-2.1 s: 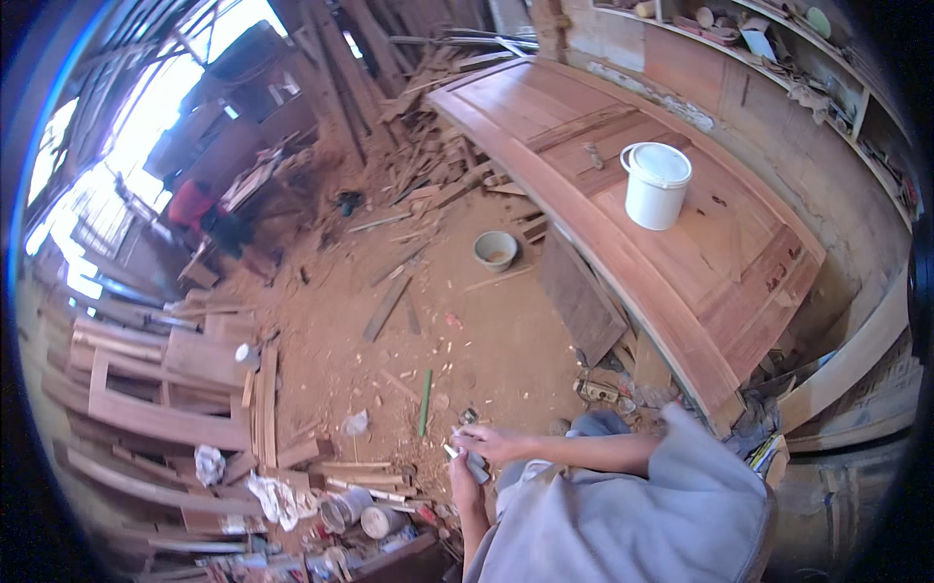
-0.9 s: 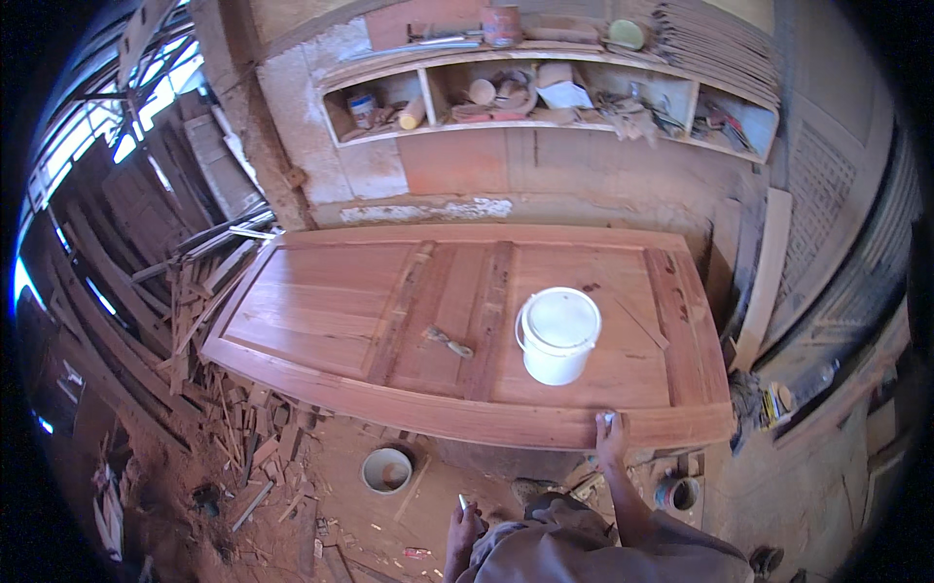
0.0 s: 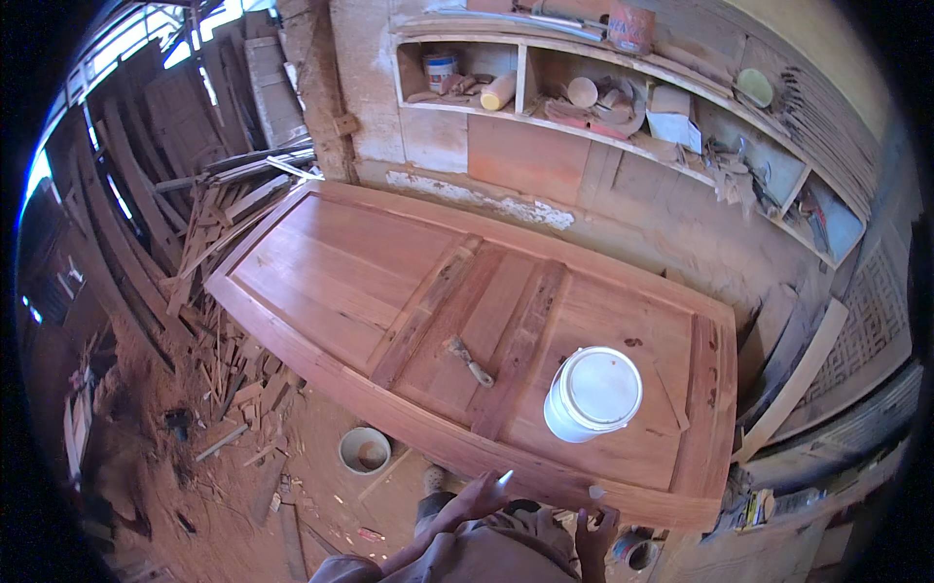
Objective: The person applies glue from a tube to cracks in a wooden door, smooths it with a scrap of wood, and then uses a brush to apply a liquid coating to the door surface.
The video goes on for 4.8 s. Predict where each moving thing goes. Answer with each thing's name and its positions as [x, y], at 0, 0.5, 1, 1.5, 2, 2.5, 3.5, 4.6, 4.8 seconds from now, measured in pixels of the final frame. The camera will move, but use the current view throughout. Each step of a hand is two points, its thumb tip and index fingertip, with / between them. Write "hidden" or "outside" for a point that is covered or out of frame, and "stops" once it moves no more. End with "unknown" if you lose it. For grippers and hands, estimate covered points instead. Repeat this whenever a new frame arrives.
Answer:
small white glue bottle: [502, 482] [478, 430] [637, 206] [692, 152] hidden hidden hidden hidden hidden
small white glue bottle: [597, 493] [597, 493] [597, 493] [597, 493] [597, 493] [597, 493] [478, 485] [414, 436] [404, 429]
left hand: [506, 496]/[502, 474] [481, 455]/[473, 425] [435, 392]/[432, 384] [393, 398]/[390, 396] [326, 456]/[309, 468] [350, 466]/[349, 458] [491, 492]/[486, 485] [405, 429]/[401, 426] [390, 421]/[386, 418]
right hand: [579, 510]/[595, 504] [472, 437]/[481, 428] [634, 200]/[637, 203] [686, 160]/[693, 161] [709, 171]/[728, 169] [723, 480]/[732, 471] [522, 482]/[532, 464] [397, 420]/[426, 374] [381, 408]/[410, 366]

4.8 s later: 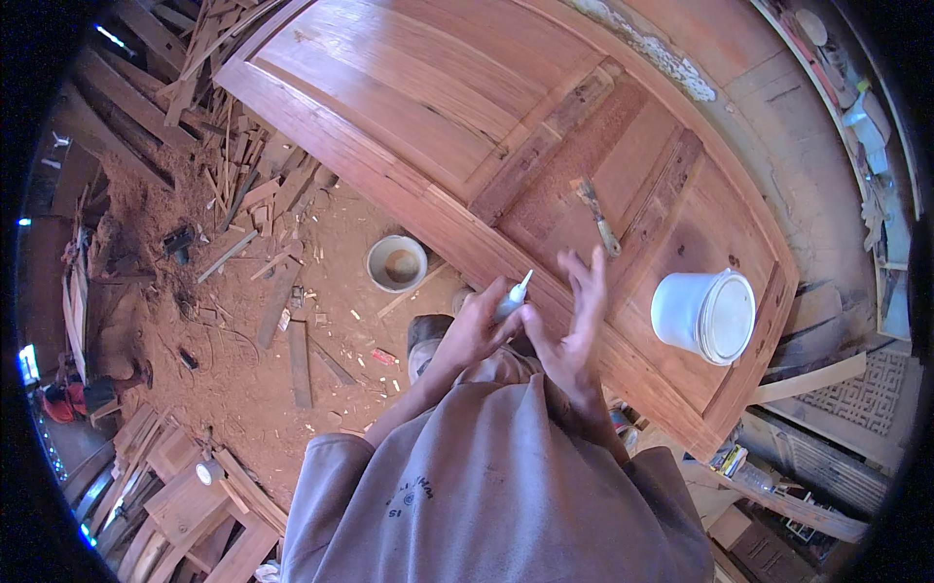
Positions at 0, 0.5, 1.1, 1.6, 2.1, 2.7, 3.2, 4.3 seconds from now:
small white glue bottle: [514, 299] [501, 286] [515, 262] [520, 265] [516, 268] [519, 268] [530, 268] [502, 286]
left hand: [531, 311]/[517, 298] [513, 295]/[499, 282] [532, 272]/[513, 258] [539, 272]/[522, 259] [536, 277]/[520, 261] [541, 276]/[521, 265] [549, 278]/[531, 268] [495, 289]/[496, 289]
right hand: [541, 303]/[600, 252] [512, 292]/[567, 230] [537, 262]/[581, 200] [548, 264]/[583, 206] [536, 261]/[566, 208] [545, 268]/[588, 202] [543, 275]/[583, 211] [546, 303]/[551, 265]

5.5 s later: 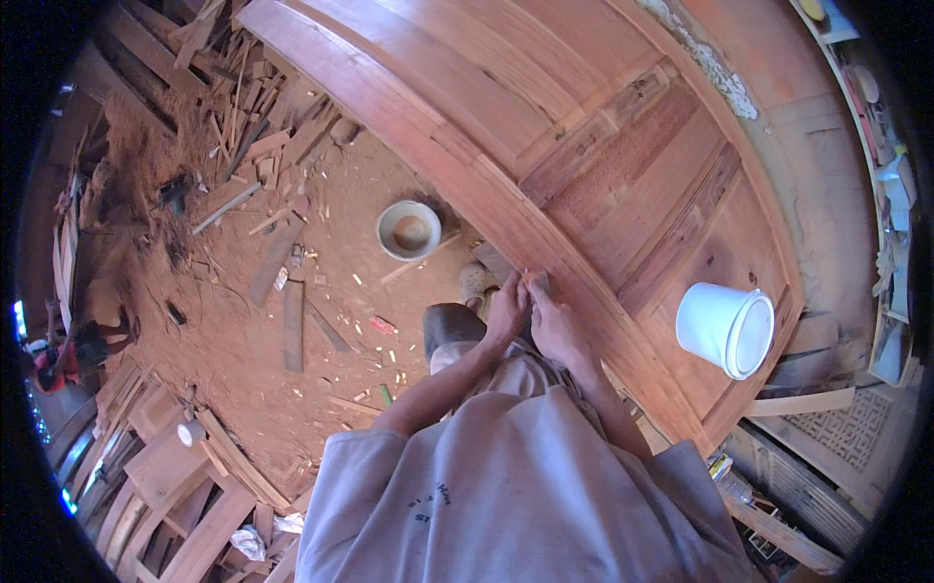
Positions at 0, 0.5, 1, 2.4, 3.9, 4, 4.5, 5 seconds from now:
small white glue bottle: [521, 283] [521, 286] hidden [644, 435] [774, 382] [782, 362] [792, 318] [792, 315]
putty knife with worn handle: [537, 280] [538, 283] [535, 279] [672, 373] stops
left hand: [525, 281]/[524, 281] [526, 287]/[524, 289] [540, 297]/[535, 292] [650, 443]/[653, 438] [710, 358]/[711, 342] [708, 358]/[708, 342] stops
right hand: [536, 309]/[537, 279] [531, 306]/[534, 280] [518, 292]/[527, 278] [630, 441]/[634, 426] [775, 384]/[774, 379] [784, 364]/[782, 359] [795, 316]/[791, 315] [795, 313]/[788, 314]

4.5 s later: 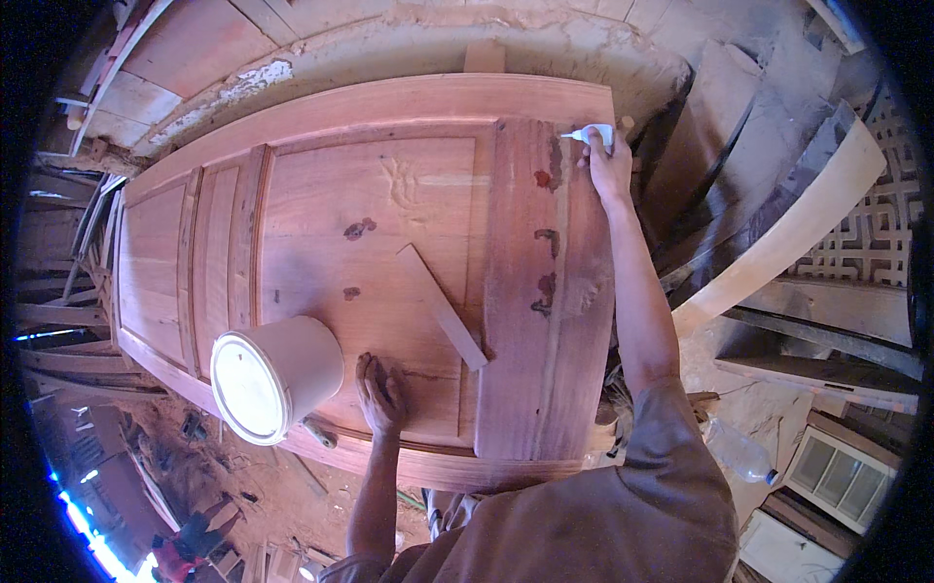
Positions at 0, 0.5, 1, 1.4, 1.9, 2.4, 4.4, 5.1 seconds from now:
small white glue bottle: [594, 136] [589, 133] [590, 134] [589, 133] [591, 137] [579, 117] [614, 126] [608, 125]
right hand: [591, 129]/[589, 135] [585, 127]/[587, 137] [586, 127]/[589, 135] [586, 128]/[588, 133] [588, 130]/[590, 134] [575, 112]/[580, 118] [614, 119]/[610, 124] [605, 119]/[610, 122]

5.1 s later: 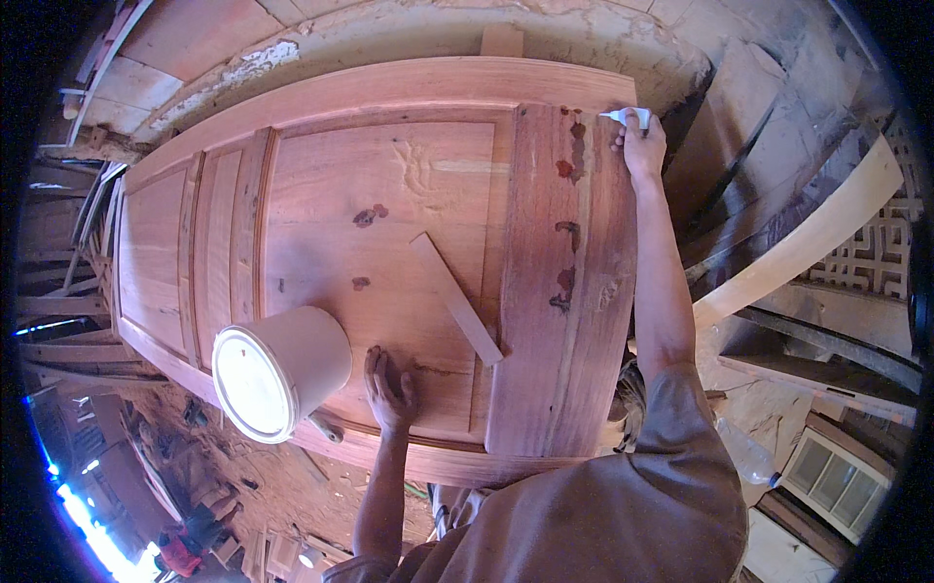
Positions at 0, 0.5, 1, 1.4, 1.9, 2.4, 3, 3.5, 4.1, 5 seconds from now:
small white glue bottle: [630, 117] [673, 161] [542, 365] [429, 431] [322, 452] [268, 417] [290, 421] [289, 420] [291, 419] [281, 411]
left hand: [405, 372]/[384, 356] [408, 372]/[387, 355] [409, 366]/[385, 350] [438, 447]/[436, 429] [330, 452]/[322, 439] [272, 411]/[265, 403] [293, 415]/[287, 412] [290, 415]/[287, 410] [293, 415]/[287, 408] [281, 406]/[279, 404]
right hand: [628, 110]/[632, 114] [678, 161]/[673, 154] [545, 380]/[538, 373] [442, 437]/[436, 424] [402, 473]/[408, 460] [476, 426]/[475, 419] [420, 148]/[402, 128] [464, 206]/[447, 175] [444, 188]/[444, 183] [495, 386]/[498, 378]

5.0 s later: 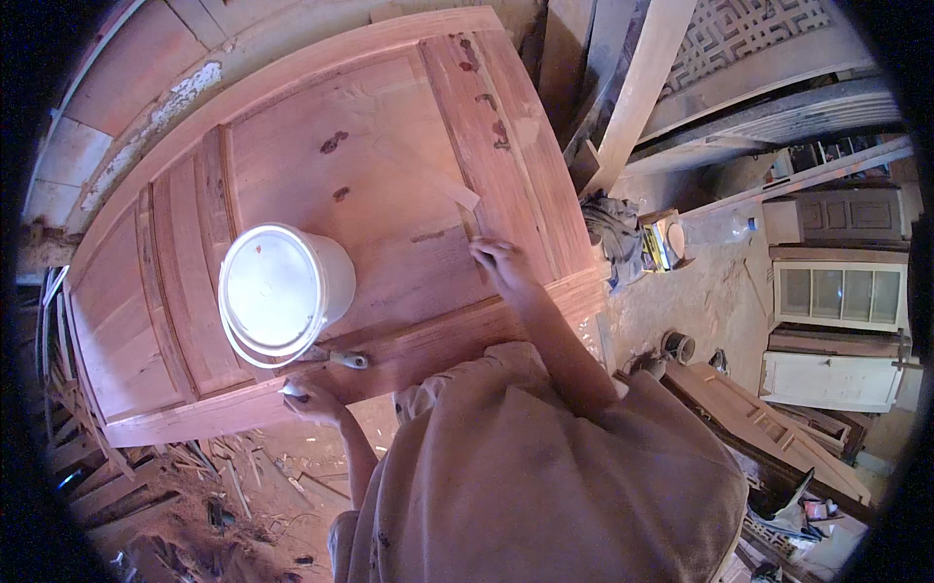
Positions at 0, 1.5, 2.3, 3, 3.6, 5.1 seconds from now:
thin flat wood strip: [433, 175] [433, 175] [433, 175] [433, 175] [433, 175] [537, 255]
right hand: [480, 245]/[479, 239] [525, 253]/[542, 219] [524, 255]/[545, 220] [516, 262]/[537, 225] [518, 256]/[539, 221] [542, 285]/[540, 265]

